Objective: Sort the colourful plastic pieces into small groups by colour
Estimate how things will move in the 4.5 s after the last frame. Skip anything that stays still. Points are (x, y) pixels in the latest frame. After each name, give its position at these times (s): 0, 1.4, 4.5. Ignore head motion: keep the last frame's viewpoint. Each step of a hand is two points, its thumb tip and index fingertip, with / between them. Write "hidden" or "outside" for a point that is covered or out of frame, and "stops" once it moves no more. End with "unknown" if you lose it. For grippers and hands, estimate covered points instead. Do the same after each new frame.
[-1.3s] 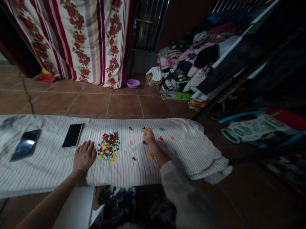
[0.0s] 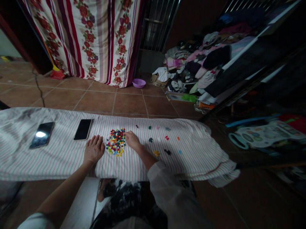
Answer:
light grey plastic piece: hidden (127, 134) (170, 130)
right hand: (127, 136)/(123, 135) (127, 137)/(125, 136) (168, 130)/(169, 130)

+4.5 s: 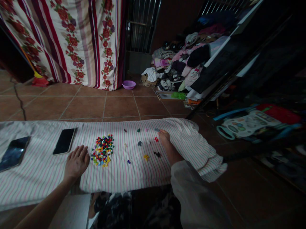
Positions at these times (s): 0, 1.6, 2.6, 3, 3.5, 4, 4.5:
right hand: (157, 131)/(157, 130) (139, 132)/(138, 133) (104, 140)/(100, 140) (100, 141)/(98, 141) stops

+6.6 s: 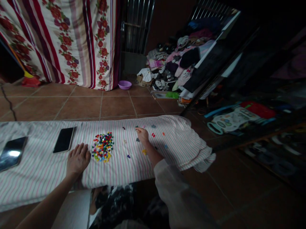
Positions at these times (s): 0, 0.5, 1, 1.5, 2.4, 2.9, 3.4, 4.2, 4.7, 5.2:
dark grey plastic piece: (136, 130) (143, 128) (143, 129) (141, 130) (139, 138) stops
right hand: (137, 131)/(134, 129) (144, 130)/(141, 128) (144, 131)/(142, 129) (143, 132)/(140, 131) (142, 141)/(139, 140) (143, 141)/(138, 139) (143, 141)/(139, 139) (142, 140)/(139, 138) (129, 135)/(125, 135) (99, 136)/(97, 136)

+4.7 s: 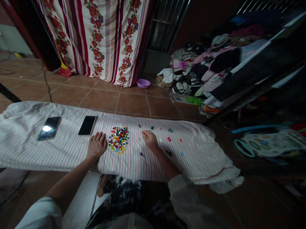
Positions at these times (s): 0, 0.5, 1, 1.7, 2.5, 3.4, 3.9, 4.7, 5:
black plastic piece: hidden hidden hidden (119, 129) (142, 133) (163, 138) (173, 142) (170, 151) (169, 151)
right hand: (144, 134)/(140, 133) (116, 128)/(114, 129) (116, 129)/(113, 131) (120, 130)/(118, 130) (143, 135)/(140, 133) (163, 140)/(161, 138) (173, 141)/(172, 140) (171, 152)/(168, 149) (169, 154)/(167, 151)

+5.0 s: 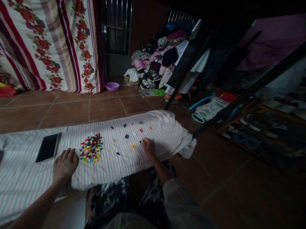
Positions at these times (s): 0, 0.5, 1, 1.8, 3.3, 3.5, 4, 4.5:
black plastic piece: hidden hidden hidden hidden hidden hidden (91, 137) (101, 136)
right hand: (143, 143)/(141, 141) (141, 143)/(139, 141) (143, 143)/(139, 141) (146, 140)/(143, 137) (90, 138)/(89, 140) (90, 138)/(89, 140) (89, 139)/(89, 139) (102, 138)/(100, 137)

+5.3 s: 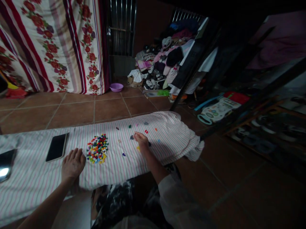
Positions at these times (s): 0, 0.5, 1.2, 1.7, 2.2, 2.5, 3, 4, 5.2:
black plastic piece: (134, 135) (139, 136) (151, 141) (148, 142) (148, 143) (148, 143) (148, 143) (149, 143) hidden
right hand: (135, 134)/(134, 133) (140, 137)/(139, 135) (152, 142)/(149, 140) (151, 143)/(147, 141) (148, 145)/(146, 141) (148, 145)/(146, 142) (147, 145)/(147, 141) (147, 144)/(146, 142) (134, 138)/(132, 135)

